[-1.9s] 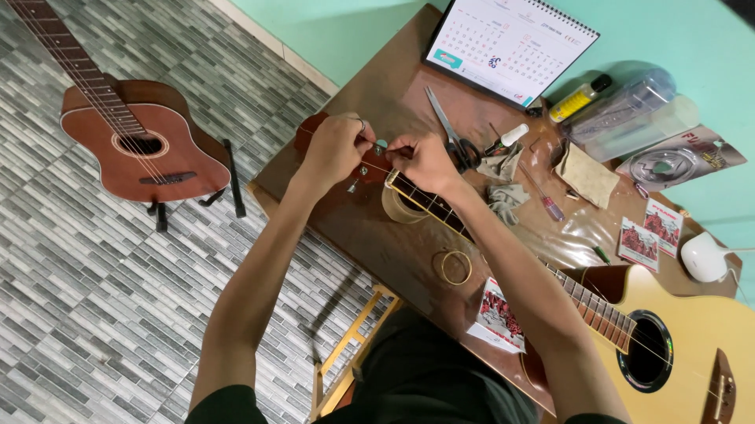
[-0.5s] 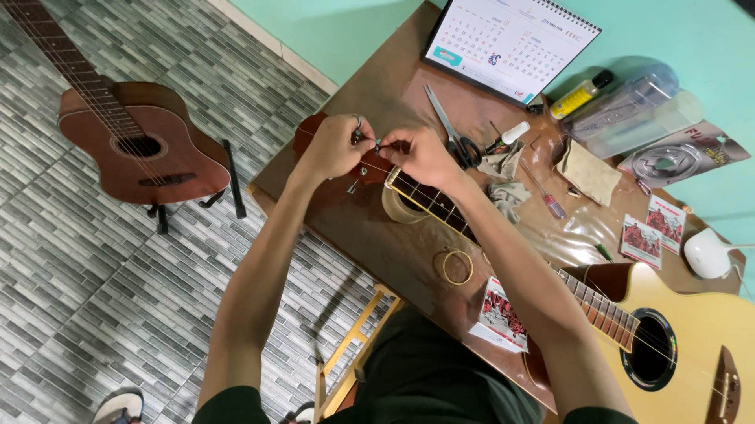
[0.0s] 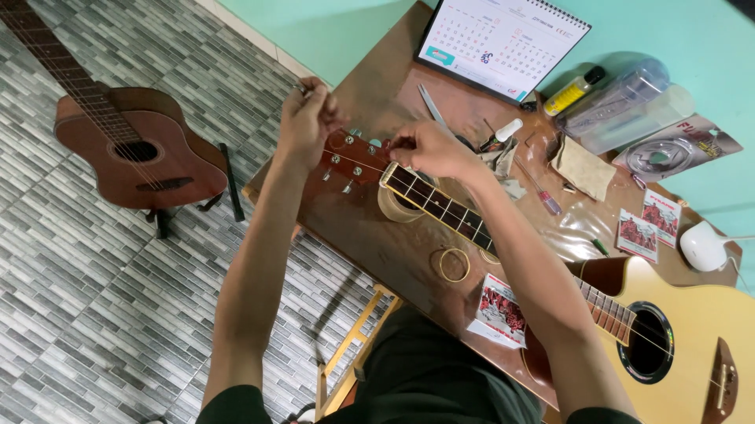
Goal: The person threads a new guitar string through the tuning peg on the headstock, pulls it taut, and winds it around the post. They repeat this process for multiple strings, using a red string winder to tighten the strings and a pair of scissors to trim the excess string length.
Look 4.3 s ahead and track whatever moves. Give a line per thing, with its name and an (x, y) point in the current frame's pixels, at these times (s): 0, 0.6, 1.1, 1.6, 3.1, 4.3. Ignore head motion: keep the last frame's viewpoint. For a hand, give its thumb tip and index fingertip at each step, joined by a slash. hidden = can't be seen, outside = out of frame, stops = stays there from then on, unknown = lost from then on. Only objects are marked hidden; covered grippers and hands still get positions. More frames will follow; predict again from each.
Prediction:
red string winder: (403, 141) (403, 141) (403, 141) (403, 141) (403, 141) (394, 122)
thin metal guitar string: (434, 192) (437, 196) (402, 179) (404, 179) (434, 217) (441, 206)
left hand: (320, 90)/(326, 91) (332, 127)/(303, 138) (297, 120)/(281, 135) (295, 122)/(273, 140) (350, 170)/(343, 164) (351, 153)/(350, 152)
right hand: (391, 158)/(393, 162) (393, 156)/(386, 157) (410, 169)/(399, 165) (416, 170)/(402, 167) (335, 221)/(344, 196) (401, 129)/(394, 119)

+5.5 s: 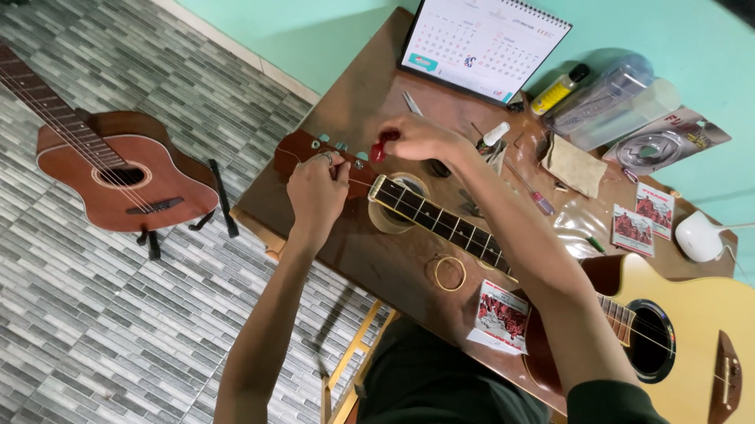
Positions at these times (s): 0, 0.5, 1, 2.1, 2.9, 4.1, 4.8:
red string winder: (382, 144) (364, 142) (371, 152) (371, 153) (374, 142) (376, 144) (363, 142)
right hand: (382, 151)/(377, 150) (354, 135)/(363, 137) (358, 147)/(377, 149) (366, 157)/(373, 154) (368, 135)/(375, 134) (370, 143)/(378, 139) (353, 133)/(361, 130)

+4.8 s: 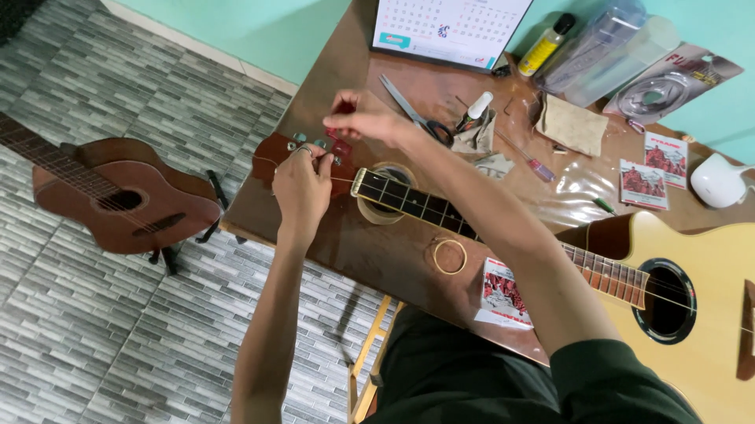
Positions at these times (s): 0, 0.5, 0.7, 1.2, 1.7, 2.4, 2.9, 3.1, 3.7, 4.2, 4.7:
red string winder: (340, 134) (351, 144) (344, 136) (347, 143) (358, 150) (342, 122) (341, 139) (348, 147) (346, 134) (344, 135) (348, 140)
left hand: (328, 158)/(322, 160) (327, 157)/(321, 158) (328, 157)/(321, 158) (329, 156)/(321, 159) (334, 144)/(329, 147) (370, 158)/(376, 159) (326, 185)/(327, 183) (329, 181)/(329, 181) stops
right hand: (326, 127)/(335, 122) (349, 136)/(356, 134) (327, 132)/(335, 127) (342, 132)/(352, 128) (352, 145)/(359, 144) (332, 130)/(340, 124) (336, 132)/(342, 129) (353, 144)/(355, 141) (332, 127)/(337, 123) (332, 130)/(336, 115) (344, 141)/(349, 136)

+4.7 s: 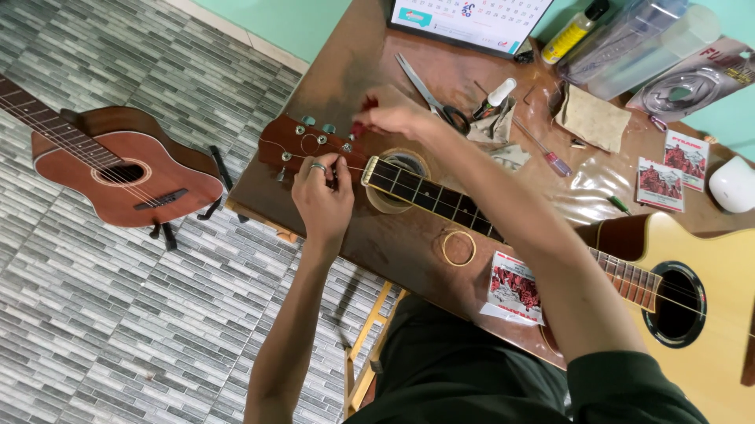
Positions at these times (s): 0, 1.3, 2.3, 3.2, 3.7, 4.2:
red string winder: (362, 121) (362, 133) (360, 122) (468, 192) hidden hidden
left hand: (339, 160)/(341, 160) (340, 161)/(342, 160) (342, 154)/(334, 149) (364, 169)/(358, 163) (369, 167)/(363, 160) (369, 163)/(364, 165)
right hand: (358, 122)/(364, 117) (360, 136)/(370, 134) (348, 121)/(357, 119) (469, 205)/(458, 195) (480, 211)/(472, 197) (712, 295)/(695, 282)

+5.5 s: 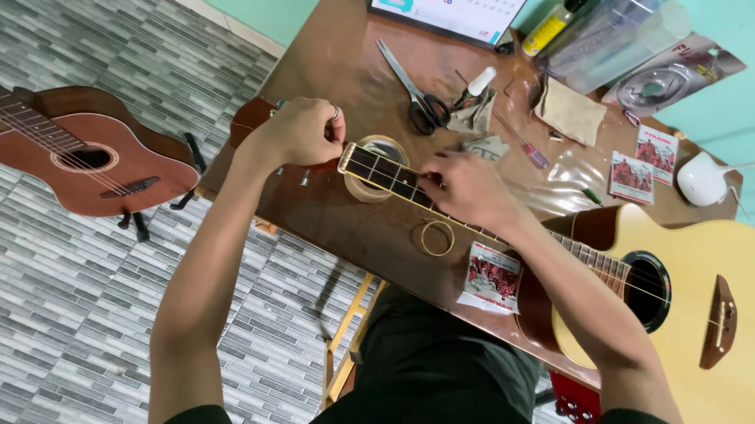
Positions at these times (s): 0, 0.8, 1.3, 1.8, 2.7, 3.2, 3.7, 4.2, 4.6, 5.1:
red string winder: hidden (387, 129) (383, 132) (358, 98) (335, 111) (340, 116) (346, 118) (331, 102) (344, 121) (326, 104)
thin metal guitar string: (413, 181) (367, 160) (366, 160) (417, 185) stops
left hand: (341, 147)/(333, 151) (344, 142)/(339, 148) (340, 138)/(339, 144) (307, 129)/(294, 127) (309, 156)/(316, 161) (306, 162)/(316, 163) (297, 162)/(312, 163) (293, 161)/(308, 161) (298, 153)/(310, 158) (326, 158)/(313, 155)
right hand: (421, 185)/(418, 178) (378, 151)/(373, 154) (382, 154)/(384, 160) (361, 90)/(359, 57) (321, 106)/(330, 101) (335, 106)/(341, 102) (350, 109)/(346, 98) (324, 95)/(332, 90) (339, 115)/(343, 110) (312, 94)/(316, 86)

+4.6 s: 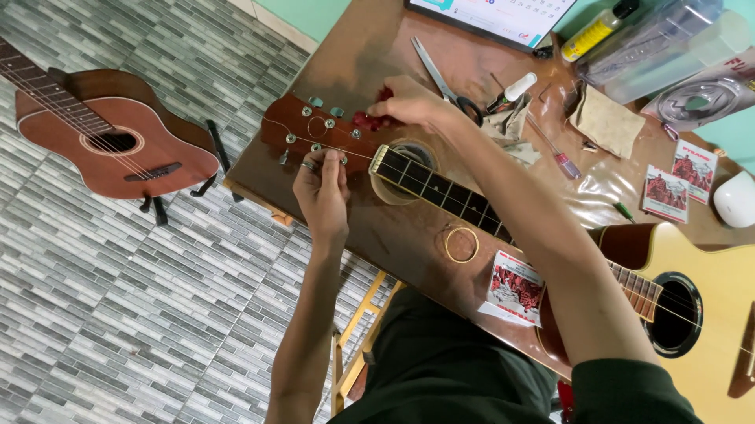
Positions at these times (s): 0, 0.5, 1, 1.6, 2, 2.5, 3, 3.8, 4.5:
red string winder: (375, 120) (358, 102) (364, 104) (359, 129) (361, 123) (354, 107) (364, 102) (402, 122) (425, 148)
thin metal guitar string: (447, 191) (448, 190) (455, 188) (455, 195) (449, 197) (447, 195) (448, 196) (450, 194) (462, 198)
left hand: (331, 151)/(342, 157) (358, 158)/(345, 154) (408, 162)/(387, 140) (412, 188)/(407, 162) (406, 193)/(407, 163) (405, 192)/(405, 165) (406, 188)/(402, 165) (323, 145)/(321, 141) (338, 149)/(337, 148)
right hand: (370, 113)/(374, 108) (344, 91)/(350, 83) (373, 91)/(375, 81) (385, 118)/(389, 112) (364, 114)/(367, 111) (337, 101)/(345, 94) (358, 97)/(357, 85) (405, 131)/(414, 120) (532, 224)/(541, 208)

